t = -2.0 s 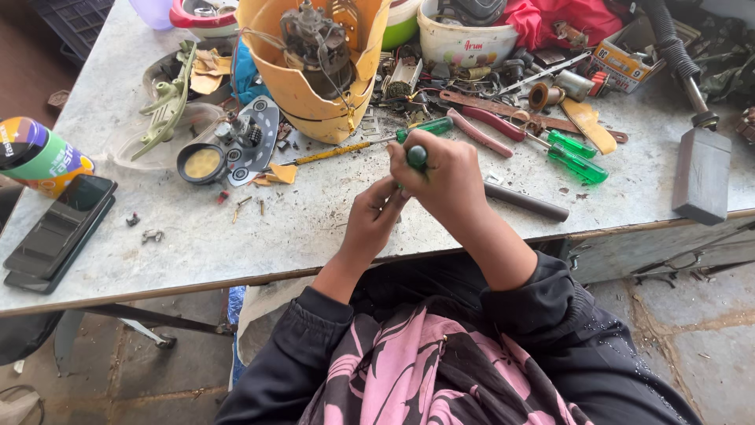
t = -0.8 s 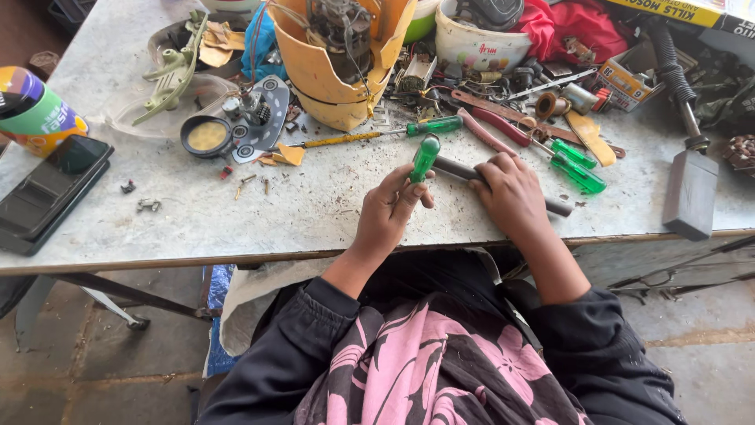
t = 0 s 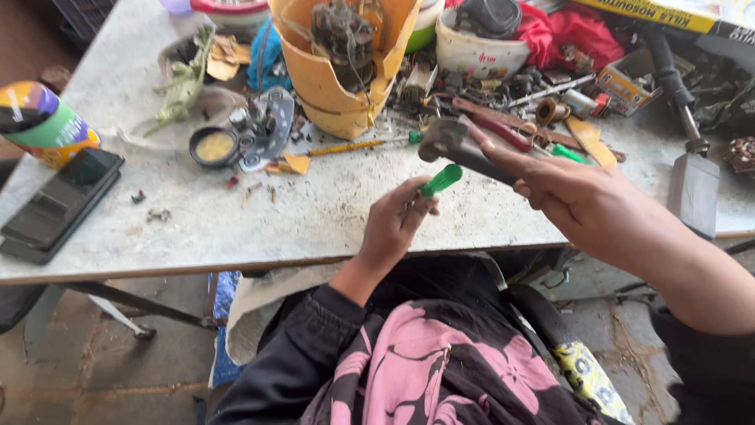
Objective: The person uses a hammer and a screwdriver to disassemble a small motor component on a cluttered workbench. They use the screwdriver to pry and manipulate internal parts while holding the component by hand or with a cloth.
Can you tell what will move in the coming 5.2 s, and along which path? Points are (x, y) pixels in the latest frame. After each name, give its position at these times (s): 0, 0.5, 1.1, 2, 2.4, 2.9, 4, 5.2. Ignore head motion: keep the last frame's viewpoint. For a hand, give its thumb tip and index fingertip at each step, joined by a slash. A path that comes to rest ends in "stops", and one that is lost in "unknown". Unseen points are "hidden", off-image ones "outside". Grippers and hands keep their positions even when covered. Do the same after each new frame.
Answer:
dark metal claw hammer: (501, 165) (553, 131) (531, 155) (464, 188) (464, 188) (464, 188) (573, 105) (516, 152)
green-handled screwdriver with short yellow collar: (434, 187) (423, 178) (402, 177) (404, 182) (415, 175) (414, 173) (424, 176) (427, 185)
left hand: (432, 202)/(433, 183) (428, 193)/(431, 183) (409, 191)/(419, 186) (411, 195)/(417, 174) (418, 190)/(427, 168) (417, 188)/(431, 181) (424, 191)/(438, 186) (427, 198)/(440, 187)
right hand: (533, 195)/(502, 149) (617, 177)/(588, 160) (541, 192)/(527, 139) (412, 244)/(417, 206) (409, 240)/(415, 201) (445, 219)/(441, 184) (574, 169)/(575, 131) (567, 191)/(548, 163)

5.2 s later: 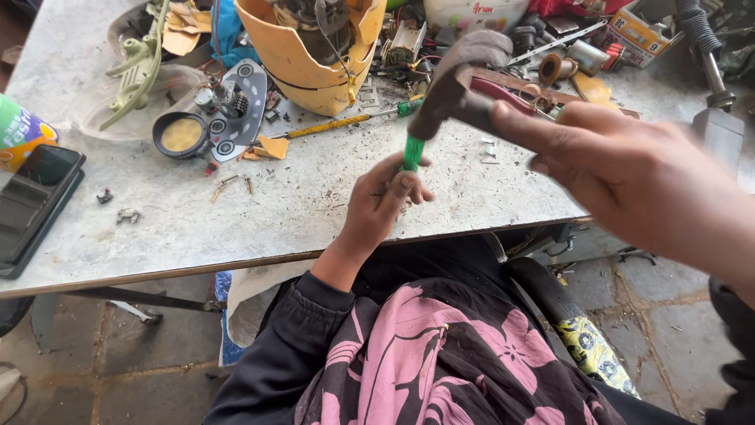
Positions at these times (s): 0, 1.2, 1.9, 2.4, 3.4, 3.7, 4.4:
dark metal claw hammer: (513, 122) (519, 127) (677, 76) (490, 160) (471, 155) stops
green-handled screwdriver with short yellow collar: (412, 162) (417, 164) (420, 161) (418, 169) (425, 180) (442, 260) (432, 284)
small round metal motor with yellow plastic piece: hidden hidden hidden (390, 195) (399, 223) (415, 253) (456, 330)
left hand: (412, 178)/(427, 162) (417, 178)/(426, 165) (420, 179)/(429, 169) (429, 187)/(426, 171) (426, 236)/(391, 201) (417, 257)/(410, 236) (442, 337)/(444, 327)
right hand: (575, 166)/(552, 132) (543, 171)/(523, 126) (557, 182)/(547, 126) (476, 171)/(461, 135) (412, 185)/(413, 169) (401, 273)/(435, 265) (404, 312)/(435, 314)

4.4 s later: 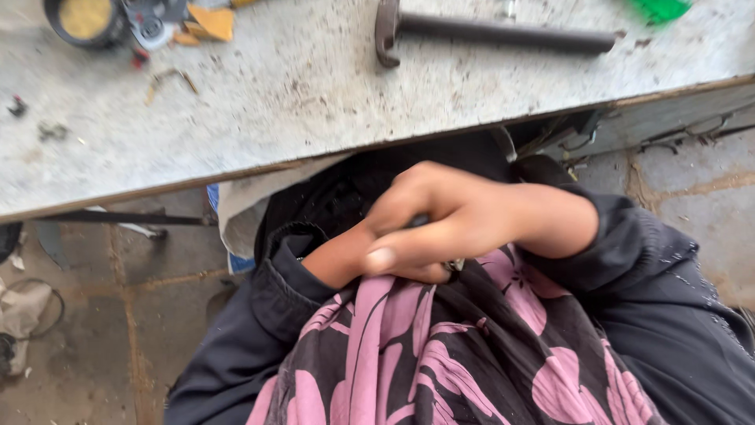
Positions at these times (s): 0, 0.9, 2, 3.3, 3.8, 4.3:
dark metal claw hammer: (484, 32) (484, 32) (484, 32) (484, 32) (477, 49) (458, 15)
green-handled screwdriver with short yellow collar: (420, 222) hidden (434, 206) (419, 140) (329, 56) (311, 106)
small round metal motor with yellow plastic piece: (454, 263) (445, 269) (435, 234) (406, 185) (334, 90) hidden
left hand: (438, 272)/(442, 260) (442, 298)/(443, 277) (430, 220)/(423, 218) (426, 190)/(419, 164) (350, 87)/(358, 77) (342, 80)/(355, 87)
right hand: (382, 260)/(424, 256) (435, 362)/(456, 342) (455, 125)/(435, 155) (522, 145)/(475, 54) (441, 51)/(426, 15) (444, 49)/outside

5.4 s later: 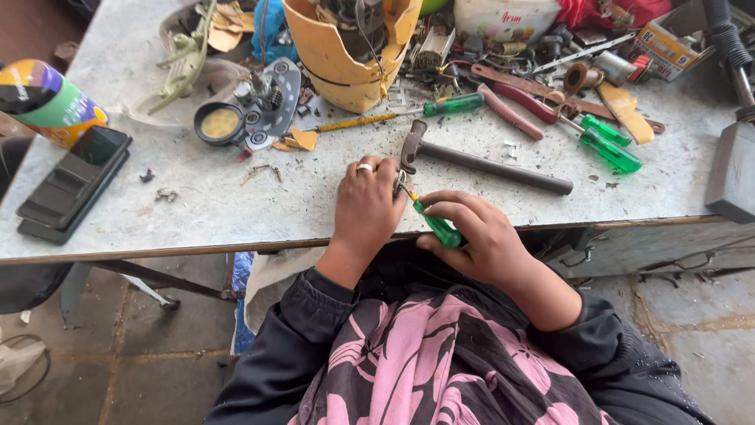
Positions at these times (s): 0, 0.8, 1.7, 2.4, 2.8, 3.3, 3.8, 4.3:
dark metal claw hammer: (479, 164) (479, 164) (659, 162) (584, 139) (627, 113) (528, 124) (487, 139) (539, 65)
green-handled screwdriver with short yellow collar: (428, 216) (422, 187) (413, 170) (404, 167) (398, 169) (404, 150) (409, 135) (408, 145)
left hand: (406, 194)/(393, 161) (413, 192)/(418, 176) (405, 187)/(402, 176) (405, 185)/(408, 176) (401, 187)/(408, 177) (398, 207)/(394, 148) (404, 195)/(395, 161) (403, 201)/(391, 153)
right hand: (421, 243)/(430, 213) (421, 220)/(416, 161) (649, 174)/(678, 126) (585, 162)/(598, 124) (555, 143)/(552, 108) (507, 130)/(505, 87) (467, 142)/(462, 106) (540, 98)/(535, 94)

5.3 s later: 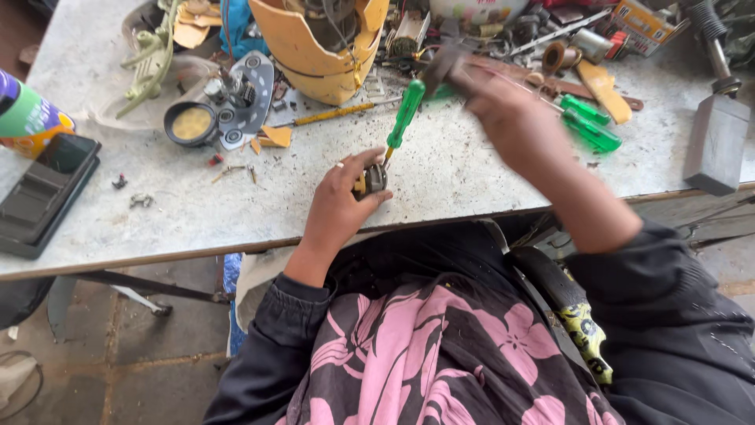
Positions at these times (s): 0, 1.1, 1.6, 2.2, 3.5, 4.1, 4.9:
dark metal claw hammer: (495, 106) (476, 153) stops
green-handled screwdriver with short yellow collar: (398, 132) (402, 236) (402, 244) (401, 247) (389, 256) (412, 260) (400, 250)
small round metal motor with yellow plastic piece: (370, 179) (344, 234) (347, 234) (345, 233) (335, 232) (349, 239) (363, 219)
left hand: (389, 199)/(379, 151) (360, 208)/(359, 164) (369, 214)/(355, 160) (362, 213)/(354, 198) (330, 198)/(319, 174) (360, 215)/(367, 188) (394, 216)/(376, 173)
right hand: (473, 103)/(473, 100) (404, 255)/(388, 225) (403, 266)/(387, 235) (396, 266)/(392, 240) (386, 271)/(359, 232) (424, 279)/(384, 242) (399, 265)/(397, 243)

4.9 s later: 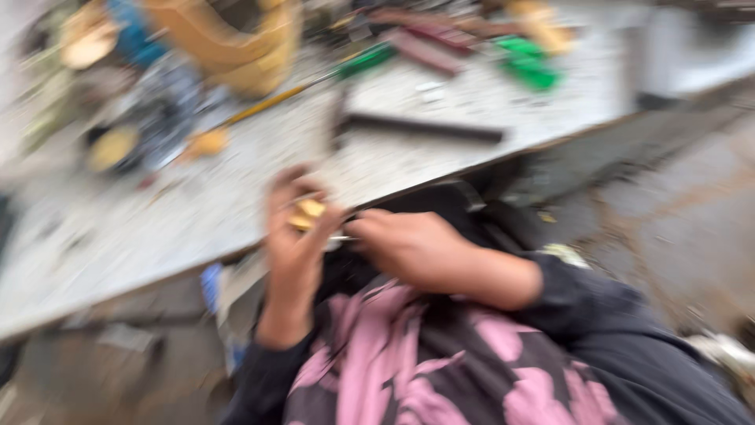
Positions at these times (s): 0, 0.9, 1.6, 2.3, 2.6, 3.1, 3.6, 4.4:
green-handled screwdriver with short yellow collar: (360, 240) (364, 225) (382, 216) (334, 219) (337, 215) (377, 185) (379, 190) (368, 221)
small round metal motor with yellow plastic piece: (309, 218) (251, 218) (325, 214) (306, 222) (311, 222) (290, 187) (284, 183) (288, 201)
left hand: (339, 208)/(313, 166) (221, 211)/(227, 171) (359, 208)/(350, 195) (290, 197)/(291, 196) (292, 196)/(306, 199) (264, 184)/(267, 159) (254, 183)/(284, 163) (270, 185)/(302, 188)
right hand: (362, 255)/(355, 233) (355, 235)/(344, 238) (377, 235)/(358, 202) (359, 254)/(347, 212) (374, 222)/(351, 227) (394, 204)/(372, 173) (382, 213)/(367, 178) (380, 238)/(345, 205)

